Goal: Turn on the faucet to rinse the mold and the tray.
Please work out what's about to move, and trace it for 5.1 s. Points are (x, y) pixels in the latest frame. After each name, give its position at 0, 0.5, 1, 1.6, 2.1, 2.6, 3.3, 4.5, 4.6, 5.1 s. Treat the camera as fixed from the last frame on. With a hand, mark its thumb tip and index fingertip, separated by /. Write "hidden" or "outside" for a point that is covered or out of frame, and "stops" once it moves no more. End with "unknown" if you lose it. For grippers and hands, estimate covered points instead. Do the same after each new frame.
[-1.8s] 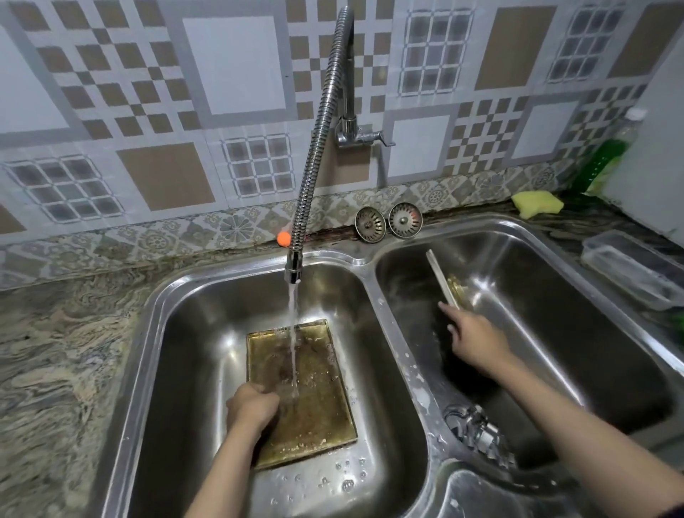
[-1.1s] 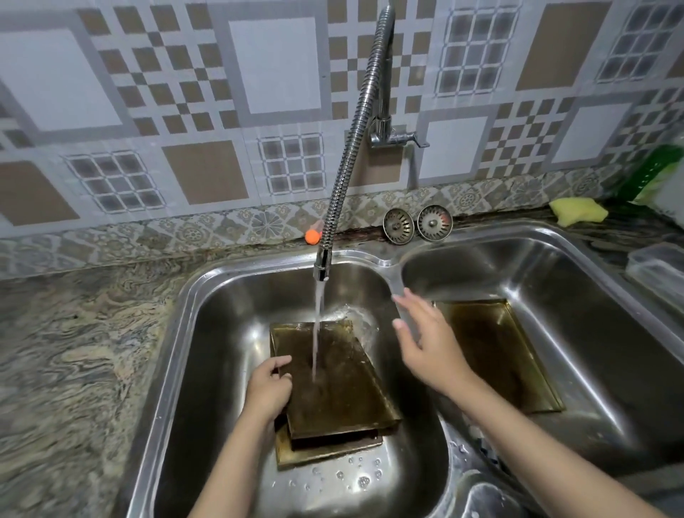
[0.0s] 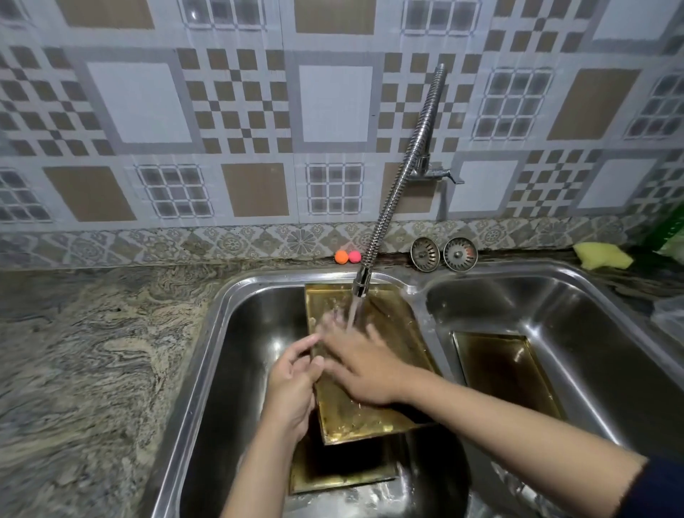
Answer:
stained rectangular metal tray: (369, 358) (366, 377) (327, 364) (351, 388) (327, 357) (371, 349) (374, 376) (355, 361) (363, 361) (532, 303)
stained rectangular metal tray: (340, 465) (340, 465) (340, 465) (340, 465) (340, 465) (340, 465) (340, 465) (340, 465) (340, 465) (345, 414)
left hand: (323, 365)/(324, 339) (316, 378)/(318, 351) (281, 378)/(279, 350) (339, 362)/(347, 344) (324, 349)/(323, 321) (342, 372)/(336, 340) (327, 376)/(330, 348) (292, 374)/(293, 353) (301, 374)/(304, 352) (317, 413)/(316, 422)
right hand: (323, 358)/(319, 319) (338, 345)/(341, 314) (381, 352)/(371, 335) (363, 380)/(344, 368) (335, 380)/(330, 360) (343, 355)/(348, 309) (361, 334)/(373, 307) (392, 342)/(384, 321) (397, 343)/(387, 319) (538, 307)/(532, 269)

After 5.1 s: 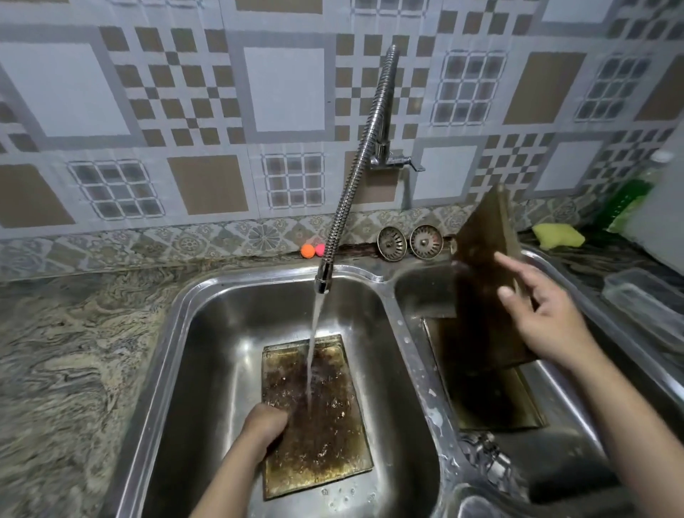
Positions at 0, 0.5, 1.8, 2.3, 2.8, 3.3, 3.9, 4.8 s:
stained rectangular metal tray: (489, 290) (463, 363) (479, 389) stops
stained rectangular metal tray: (314, 414) (323, 410) (279, 331) (296, 340) (323, 365) (331, 390) (326, 353) (279, 338)
left hand: (289, 414)/(289, 423) (276, 413)/(274, 416) (282, 349)/(279, 310) (291, 356)/(279, 325) (303, 376)/(297, 344) (306, 385)/(305, 354) (318, 354)/(309, 331) (288, 346)/(275, 322)
right hand: (498, 291)/(491, 255) (448, 382)/(440, 351) (343, 383)/(333, 347) (330, 328)/(335, 291) (318, 331)/(322, 296) (312, 366)/(296, 334) (332, 339)/(316, 310) (326, 349)/(308, 338)

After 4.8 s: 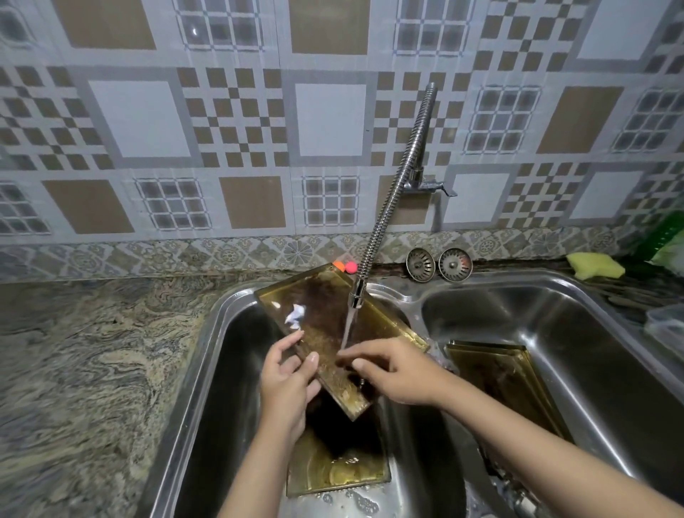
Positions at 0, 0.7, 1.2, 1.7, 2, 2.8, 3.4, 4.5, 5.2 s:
stained rectangular metal tray: (337, 336) (355, 401) (343, 385) (354, 366) (316, 347) (344, 392) (358, 390) (513, 306) (514, 404)
stained rectangular metal tray: (338, 449) (338, 449) (338, 449) (338, 449) (338, 449) (338, 449) (338, 449) (342, 417) (359, 413)
left hand: (319, 357)/(307, 333) (331, 350)/(334, 334) (316, 346)/(316, 333) (325, 379)/(320, 347) (297, 366)/(291, 336) (308, 396)/(305, 367) (325, 393)/(320, 374) (327, 443)/(313, 434) (306, 432)/(306, 423)
right hand: (355, 362)/(338, 351) (369, 364)/(353, 352) (338, 403)/(317, 385) (353, 352)/(360, 318) (357, 383)/(356, 339) (358, 383)/(356, 355) (339, 362)/(326, 331) (558, 308)/(547, 278) (478, 381)/(475, 358)

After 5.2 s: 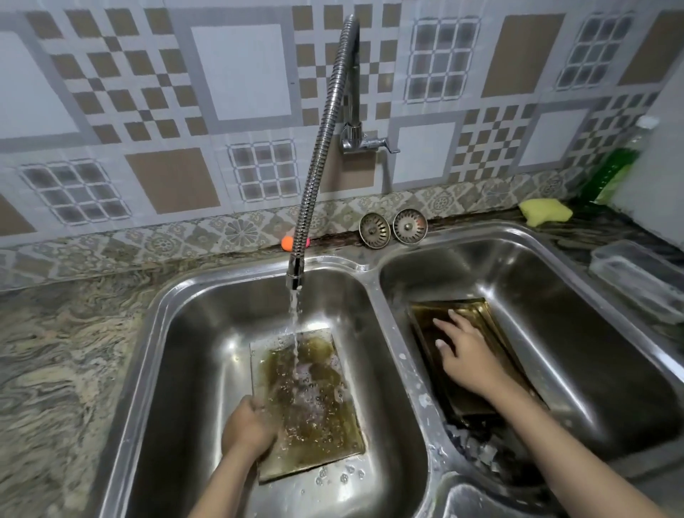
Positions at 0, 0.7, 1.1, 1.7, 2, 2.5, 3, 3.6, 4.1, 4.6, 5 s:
stained rectangular metal tray: (470, 361) (449, 374) stops
stained rectangular metal tray: (306, 403) (313, 381) (294, 351) (235, 330) (275, 347) (249, 351) (248, 362) (236, 389) (283, 373) (246, 360) (247, 372)
left hand: (270, 419)/(269, 410) (281, 417)/(286, 368) (296, 386)/(289, 341) (259, 367)/(244, 330) (281, 380)/(271, 342) (255, 385)/(245, 348) (247, 391)/(245, 357) (267, 332)/(261, 313) (278, 372)/(261, 332) (251, 352)/(234, 317) (233, 364)/(216, 329)
right hand: (437, 342)/(434, 320) (342, 409)/(321, 376) (322, 312)/(336, 268) (266, 362)/(245, 329) (267, 344)/(253, 307) (271, 370)/(251, 354) (334, 330)/(315, 318) (332, 410)/(290, 386) (316, 327)/(323, 283) (301, 350)/(315, 302) (311, 358)/(312, 318)

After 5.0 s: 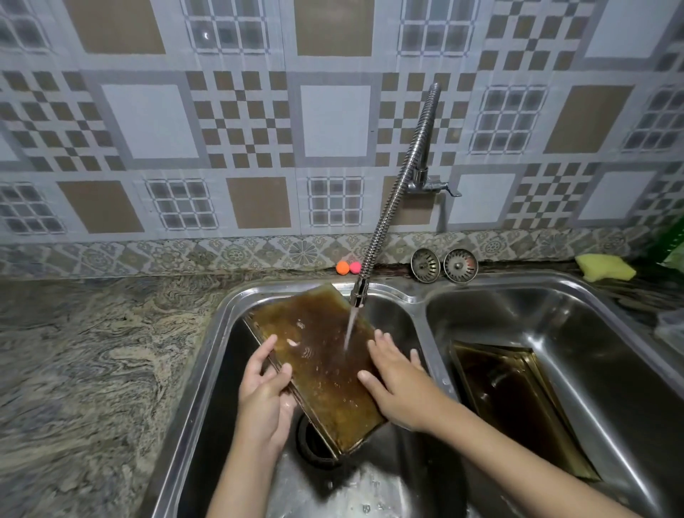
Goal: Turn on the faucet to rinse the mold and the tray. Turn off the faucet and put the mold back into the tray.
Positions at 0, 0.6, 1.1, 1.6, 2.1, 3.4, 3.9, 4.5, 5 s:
stained rectangular metal tray: (326, 366) (359, 391) (327, 355) (368, 398) (344, 382) (527, 406) (551, 396) stops
flexible chrome faucet spout: (399, 190) (399, 190) (399, 190) (399, 190) (399, 190) (399, 190) (420, 145) (427, 124) (436, 173)
chrome faucet lever handle: (449, 189) (449, 189) (449, 189) (449, 189) (449, 189) (449, 189) (449, 189) (448, 172) (450, 171)
left hand: (293, 367)/(283, 332) (309, 384)/(305, 353) (280, 362)/(275, 330) (324, 385)/(319, 354) (285, 375)/(285, 350) (467, 430)/(445, 399) (429, 237)/(429, 228) (394, 206)/(400, 186) (500, 367)/(505, 364)
right hand: (361, 373)/(364, 338) (325, 377)/(309, 345) (338, 418)/(317, 375) (346, 337)/(338, 306) (395, 361)/(391, 332) (488, 406)/(479, 381) (465, 224)/(448, 210) (441, 189)/(437, 168) (531, 391)/(524, 396)

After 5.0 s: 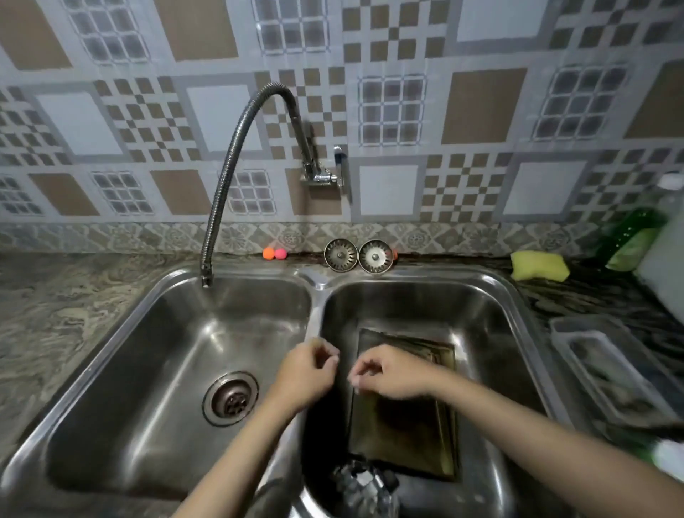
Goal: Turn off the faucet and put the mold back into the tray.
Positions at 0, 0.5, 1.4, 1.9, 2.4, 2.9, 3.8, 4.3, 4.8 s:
stained rectangular metal tray: (398, 408) (398, 408) (398, 408) (398, 408) (398, 408) (407, 380) (403, 387) (403, 385) (429, 327)
bunch of metal cookie molds: (366, 488) (366, 488) (381, 501) (406, 417) (416, 419) (412, 415) (405, 423) (405, 418) (437, 374)
left hand: (333, 356)/(337, 353) (372, 433)/(361, 417) (349, 504)/(351, 492) (389, 412)/(392, 392) (408, 418)/(384, 376) (420, 407)/(391, 374) (394, 389)/(376, 373) (398, 391)/(380, 376) (417, 348)/(408, 318)
right hand: (352, 381)/(349, 385) (415, 484)/(406, 475) outside/(378, 483) (409, 440)/(400, 398) (442, 406)/(457, 388) (427, 397)/(440, 377) (408, 419)/(435, 397) (408, 405)/(426, 383) (422, 373)/(446, 341)

